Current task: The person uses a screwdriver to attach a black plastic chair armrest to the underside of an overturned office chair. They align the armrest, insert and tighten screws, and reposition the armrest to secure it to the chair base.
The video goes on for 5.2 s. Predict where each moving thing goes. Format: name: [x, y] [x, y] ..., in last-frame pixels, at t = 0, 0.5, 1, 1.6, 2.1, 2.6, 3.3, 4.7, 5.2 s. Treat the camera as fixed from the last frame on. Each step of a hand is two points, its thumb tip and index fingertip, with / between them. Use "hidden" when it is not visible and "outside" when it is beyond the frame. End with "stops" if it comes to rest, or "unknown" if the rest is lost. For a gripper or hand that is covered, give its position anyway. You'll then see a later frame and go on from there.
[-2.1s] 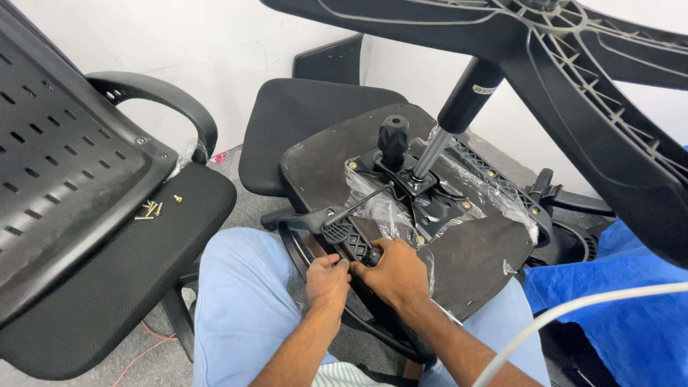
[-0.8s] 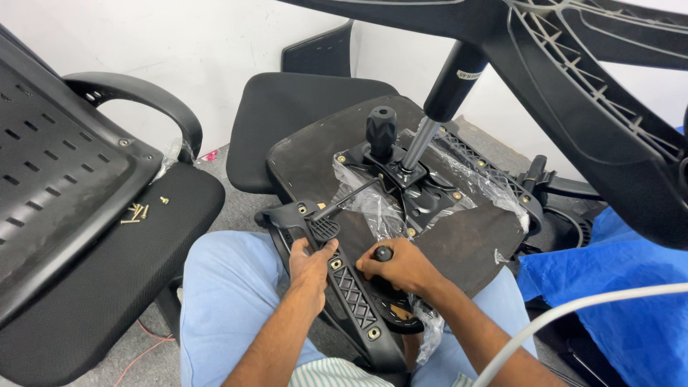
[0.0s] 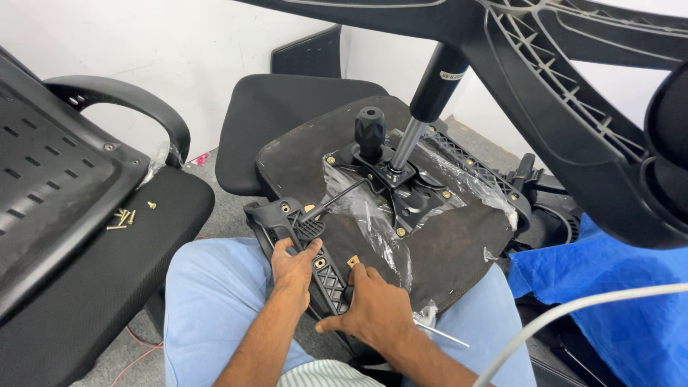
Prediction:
black plastic loop armrest: [323, 273] [318, 281] [303, 282] [280, 280] [214, 263] [145, 235] [64, 231] [1, 208] [46, 240]
black-handled screwdriver: [389, 307] [378, 324] [377, 328] [332, 306] [307, 302] [323, 299] [279, 260] [243, 244] [252, 245]
left hand: [320, 239]/[303, 238] [316, 246]/[300, 244] [301, 255]/[289, 252] [282, 238]/[269, 241] [240, 225]/[199, 221] [153, 225]/[127, 218] [144, 265]/[150, 294] [141, 219]/[146, 219] [154, 223]/[172, 228]
right hand: [319, 332]/[357, 277] [324, 332]/[350, 289] [319, 330]/[340, 296] [302, 333]/[323, 298] [265, 323]/[288, 311] [279, 300]/[301, 308] [243, 253]/[249, 263] [195, 229]/[208, 213] [198, 233]/[209, 218]

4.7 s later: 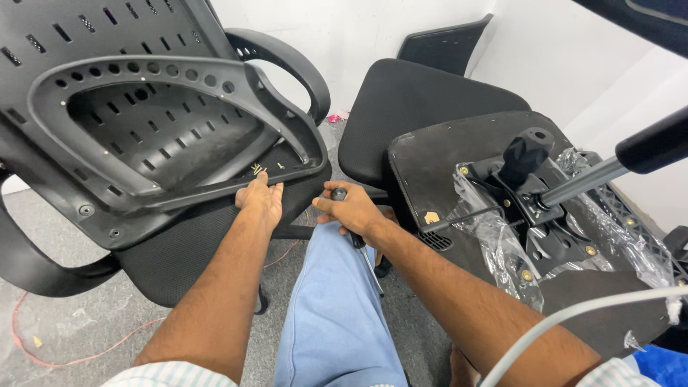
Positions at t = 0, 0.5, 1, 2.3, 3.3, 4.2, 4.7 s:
black plastic loop armrest: [177, 138] [213, 171] stops
black-handled screwdriver: [353, 231] [363, 237] [367, 243] [380, 252] [492, 227] [681, 353] outside
overturned black office chair: [534, 215] [534, 215] [534, 215] [534, 215] [530, 216] [506, 202] [516, 196]
left hand: [261, 173]/[263, 174] [273, 182]/[283, 190] [257, 178]/[275, 192] [303, 196]/[302, 197] [435, 259]/[410, 242] [439, 259]/[415, 254] [431, 238]/[424, 255]
right hand: [316, 204]/[326, 189] [320, 209]/[328, 196] [326, 216]/[331, 205] [338, 227]/[341, 214] [473, 174]/[471, 161] [636, 291]/[671, 286] [683, 295]/[675, 331]

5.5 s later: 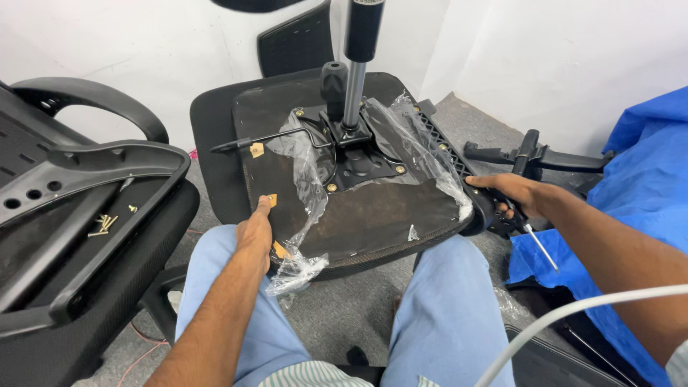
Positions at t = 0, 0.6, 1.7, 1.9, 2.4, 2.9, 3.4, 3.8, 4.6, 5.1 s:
black-handled screwdriver: [522, 223] [503, 242] [466, 326] [451, 335] [412, 332] [411, 317] [406, 249] [368, 212] [316, 208] [338, 204]
overturned black office chair: [350, 147] [342, 151] [334, 174] [322, 181] [311, 175] [317, 172] [317, 176] [303, 172] [297, 175] [314, 169]
left hand: [263, 197]/[272, 220] [245, 191]/[236, 213] [329, 232]/[319, 213] [337, 265]/[305, 242] [306, 262]/[248, 282] [302, 261]/[261, 275] [305, 272]/[258, 246] [341, 309]/[307, 256] [350, 301]/[331, 239] [366, 271]/[367, 223]
right hand: [468, 181]/[483, 202] [453, 195]/[469, 226] [411, 263]/[417, 295] [389, 276]/[394, 302] [355, 283]/[359, 309] [361, 266]/[368, 295] [412, 200]/[404, 203] [364, 185]/[371, 161] [313, 212]/[309, 158] [335, 207]/[337, 146]

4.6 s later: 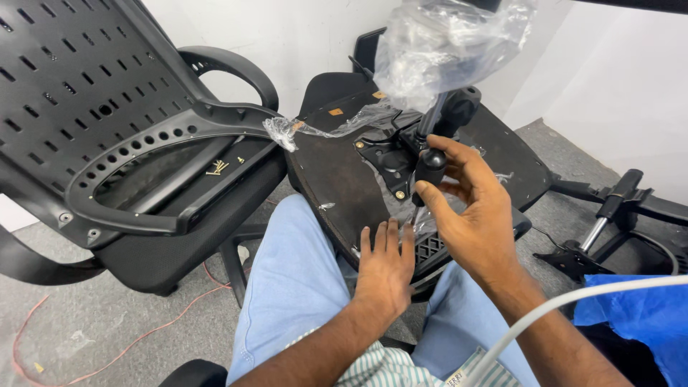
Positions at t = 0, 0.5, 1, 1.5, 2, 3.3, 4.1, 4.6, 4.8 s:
black-handled screwdriver: [424, 185] [452, 183] [448, 189] [454, 198] [462, 200] [459, 217] [450, 232] [445, 227] [442, 227]
left hand: [407, 288]/[404, 227] [425, 267]/[439, 222] [416, 276]/[432, 225] [412, 255]/[402, 224] [389, 253]/[362, 260] [400, 257]/[384, 263] stops
right hand: [419, 188]/[431, 141] [448, 185]/[467, 133] [443, 194]/[460, 142] [453, 199]/[468, 152] [470, 200]/[490, 155] [468, 216]/[492, 172] [434, 226]/[473, 196] [432, 226]/[463, 190] [431, 231]/[459, 193]

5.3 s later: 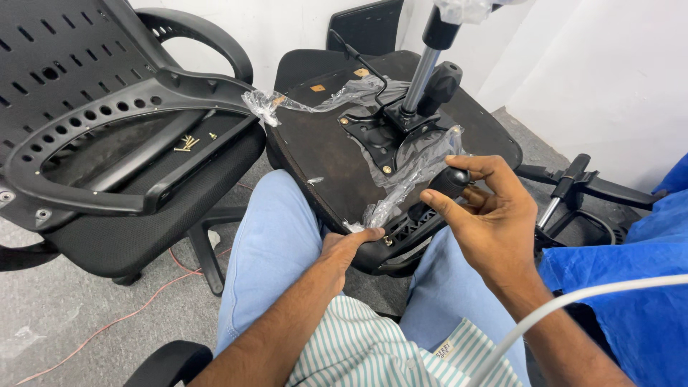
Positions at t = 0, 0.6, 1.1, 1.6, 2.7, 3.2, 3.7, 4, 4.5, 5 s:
black-handled screwdriver: [433, 196] [428, 194] [397, 201] [430, 188] [414, 200] [435, 204] [430, 211] [429, 205] [431, 209] [424, 209]
right hand: [430, 195]/[448, 165] [421, 194]/[439, 161] [391, 210]/[394, 174] [413, 190]/[447, 160] [421, 210]/[409, 201] [434, 204]/[453, 211] [436, 214]/[460, 217] [438, 203]/[461, 209] [437, 210]/[460, 215] [426, 219]/[430, 215]

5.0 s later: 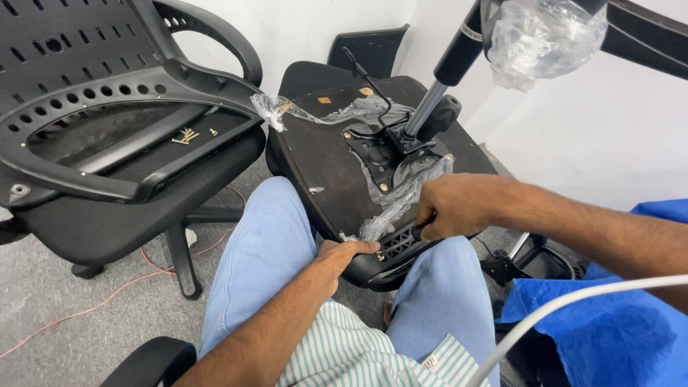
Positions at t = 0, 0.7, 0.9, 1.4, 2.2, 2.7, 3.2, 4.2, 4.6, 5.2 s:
right hand: [424, 238]/[427, 234] [431, 237]/[436, 229] [429, 238]/[433, 228] [430, 228]/[419, 235] [425, 230]/[440, 233] [425, 230]/[431, 234] [429, 232]/[404, 235] [431, 235]/[417, 230] [433, 238]/[424, 235] [429, 231]/[405, 237]

